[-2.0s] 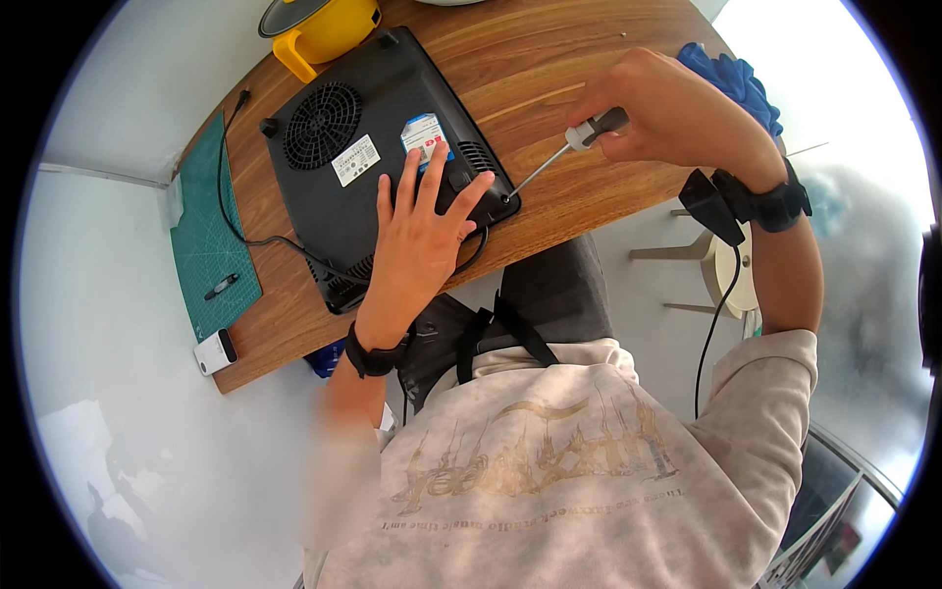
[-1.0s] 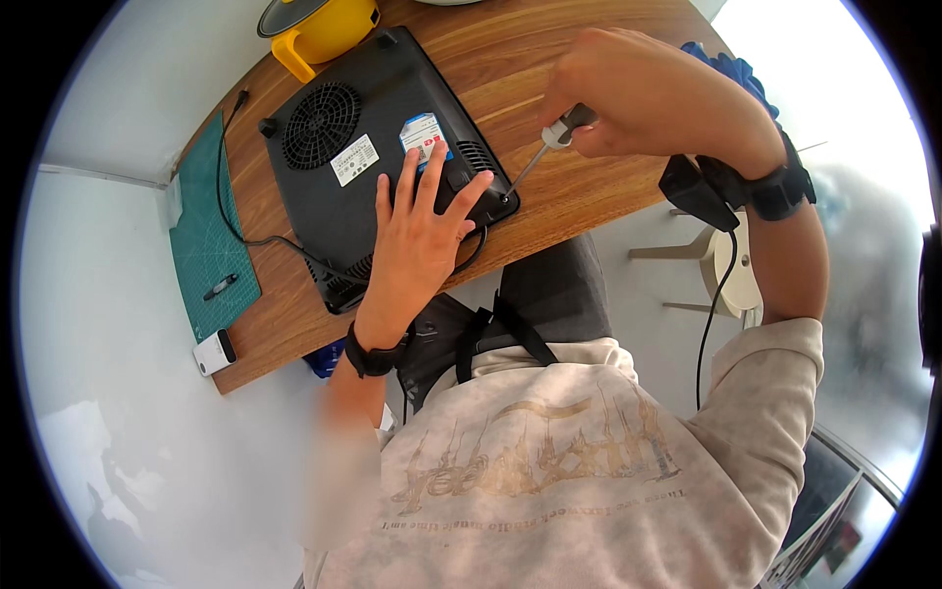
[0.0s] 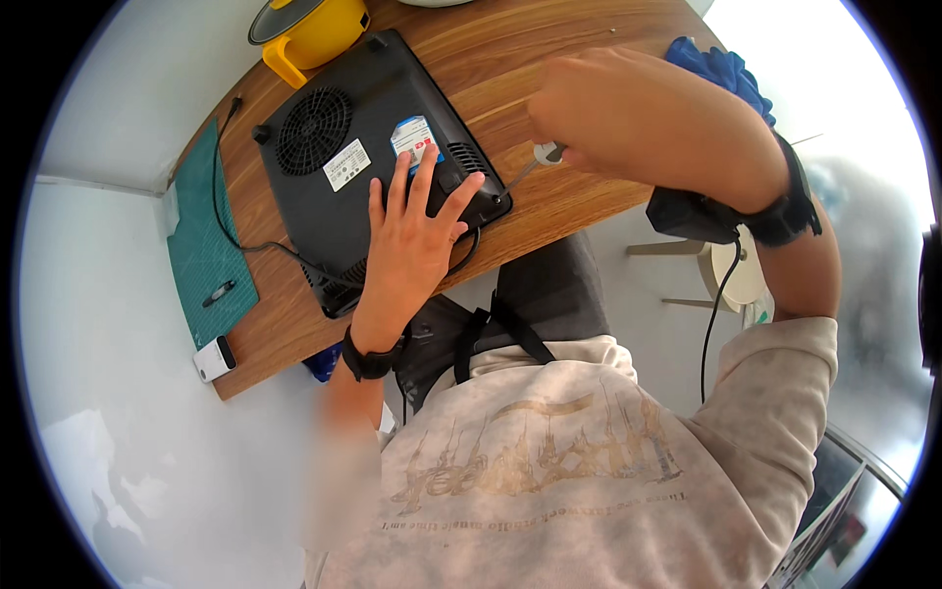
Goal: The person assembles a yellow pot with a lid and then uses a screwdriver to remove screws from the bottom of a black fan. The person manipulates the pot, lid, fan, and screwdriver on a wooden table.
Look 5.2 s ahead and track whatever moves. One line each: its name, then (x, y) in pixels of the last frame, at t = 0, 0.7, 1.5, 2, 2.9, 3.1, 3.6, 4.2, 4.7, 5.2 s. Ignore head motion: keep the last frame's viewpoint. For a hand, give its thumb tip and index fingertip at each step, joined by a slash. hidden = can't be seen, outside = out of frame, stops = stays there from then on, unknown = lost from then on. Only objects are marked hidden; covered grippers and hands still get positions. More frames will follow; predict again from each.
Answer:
gray and white screwdriver: (545, 155) (572, 258) (568, 138) (545, 125) (565, 160) (572, 205) (583, 179) (558, 135) (548, 132) (537, 137)
right hand: (568, 146)/(560, 131) (590, 277)/(593, 245) (591, 132)/(569, 124) (570, 113)/(543, 106) (606, 157)/(603, 159) (618, 215)/(616, 212) (619, 183)/(610, 166) (596, 124)/(566, 117) (583, 127)/(547, 116) (570, 122)/(533, 118)

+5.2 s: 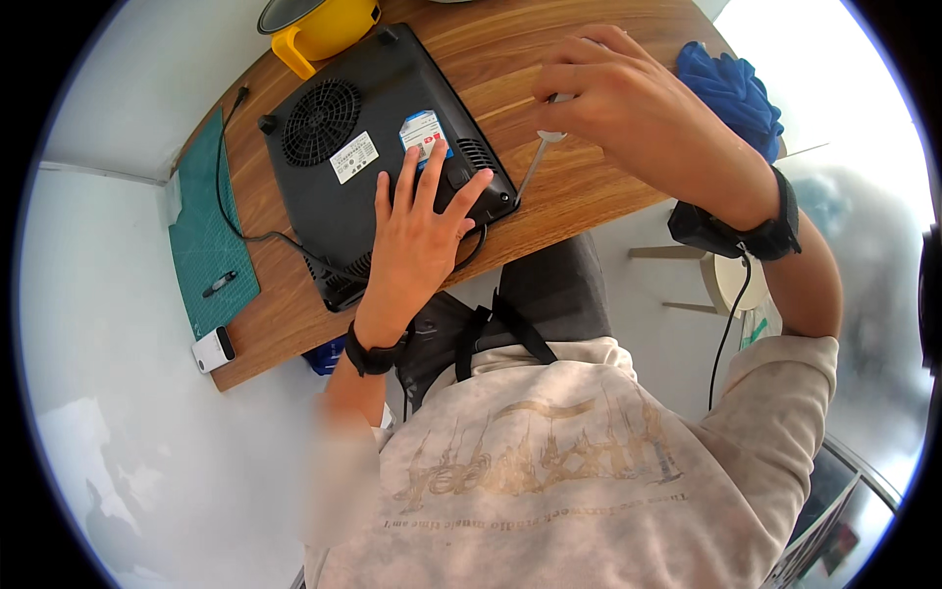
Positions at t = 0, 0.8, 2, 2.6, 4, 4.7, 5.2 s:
gray and white screwdriver: (549, 135) (531, 136) (561, 180) (551, 206) (550, 137) (543, 127) (532, 127)
right hand: (582, 122)/(546, 116) (560, 127)/(546, 126) (611, 189)/(597, 175) (585, 226)/(611, 227) (567, 127)/(527, 127) (555, 122)/(550, 114) (555, 112)/(555, 105)

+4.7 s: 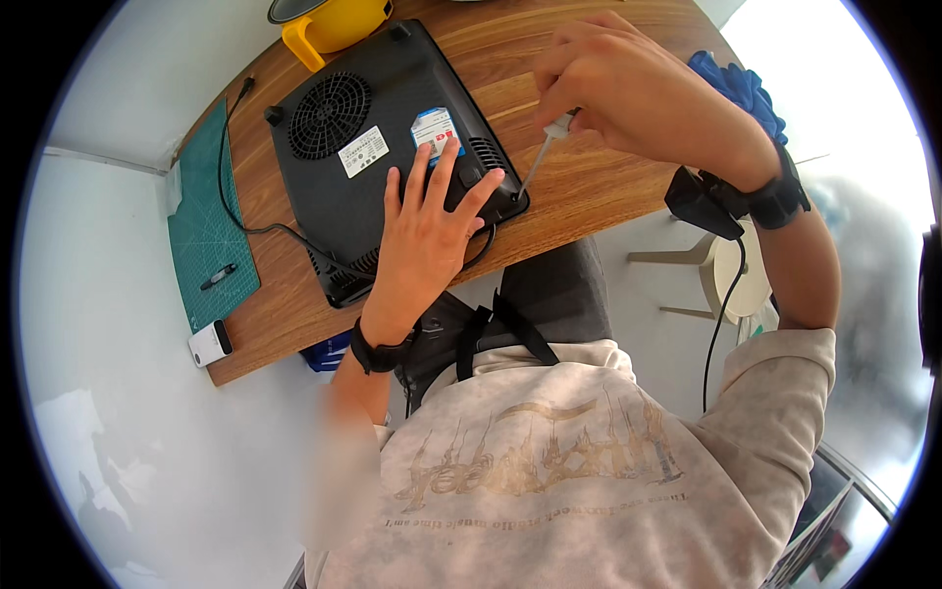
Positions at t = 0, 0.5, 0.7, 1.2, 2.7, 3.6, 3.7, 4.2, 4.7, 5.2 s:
gray and white screwdriver: (556, 130) (547, 130) (548, 128) (549, 125) (515, 130) (564, 223) (564, 225) (610, 182) (604, 167) (567, 153)
right hand: (569, 126)/(564, 117) (570, 116)/(570, 109) (563, 112)/(563, 104) (567, 111)/(568, 105) (524, 112)/(521, 106) (608, 256)/(601, 233) (608, 259)/(607, 245) (628, 181)/(638, 161) (613, 160)/(618, 129) (595, 128)/(582, 90)

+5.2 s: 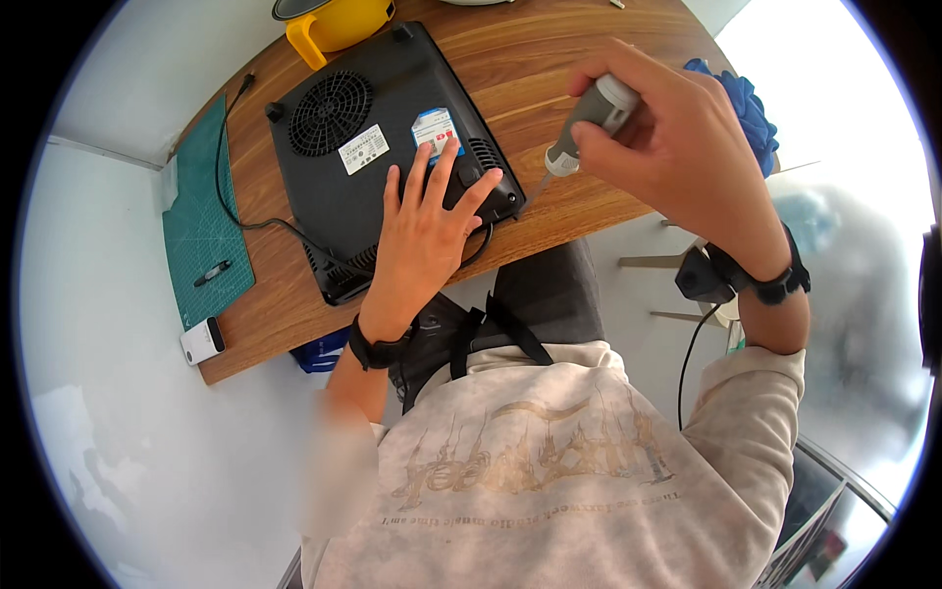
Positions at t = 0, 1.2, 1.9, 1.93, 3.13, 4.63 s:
gray and white screwdriver: (567, 153) (478, 123) (491, 121) (494, 119) (558, 168) (553, 150)
right hand: (594, 130)/(583, 92) (461, 108)/(446, 80) (477, 102)/(460, 75) (482, 99)/(468, 70) (533, 145)/(602, 141) (605, 131)/(570, 126)

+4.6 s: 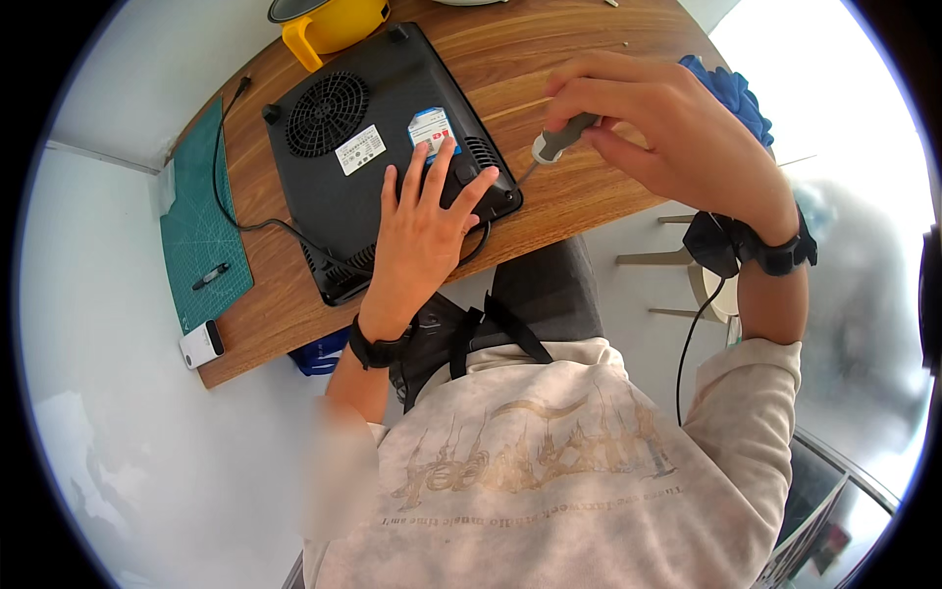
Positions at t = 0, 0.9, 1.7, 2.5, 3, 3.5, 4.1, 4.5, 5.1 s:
gray and white screwdriver: (549, 147) (532, 159) (574, 164) (580, 161) (578, 165) (574, 164) (570, 164) (553, 171) hidden
right hand: (600, 128)/(566, 124) (511, 182)/(543, 135) (591, 172)/(593, 139) (619, 167)/(599, 143) (625, 169)/(599, 146) (621, 166)/(592, 145) (615, 164)/(588, 150) (585, 167)/(561, 162) (501, 173)/(511, 138)

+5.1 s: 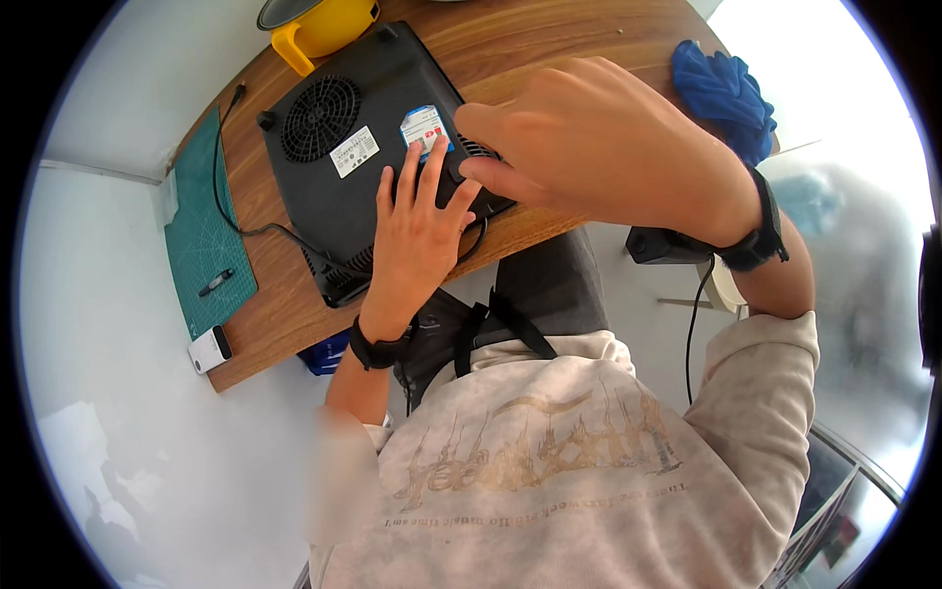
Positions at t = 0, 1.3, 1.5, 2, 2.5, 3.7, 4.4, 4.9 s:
gray and white screwdriver: hidden (488, 136) (482, 122) (484, 157) (501, 145) (500, 123) (614, 130) (618, 153)
left hand: (465, 213)/(471, 183) (466, 211)/(474, 172) (466, 214)/(480, 169) (465, 210)/(470, 174) (467, 214)/(478, 174) (466, 215)/(481, 171) (463, 191)/(465, 149) (467, 182)/(455, 161)
right hand: (489, 169)/(497, 133) (459, 155)/(508, 102) (463, 151)/(480, 102) (500, 167)/(457, 130) (470, 163)/(520, 114) (468, 161)/(489, 95) (637, 106)/(650, 91) (642, 132)/(652, 122)

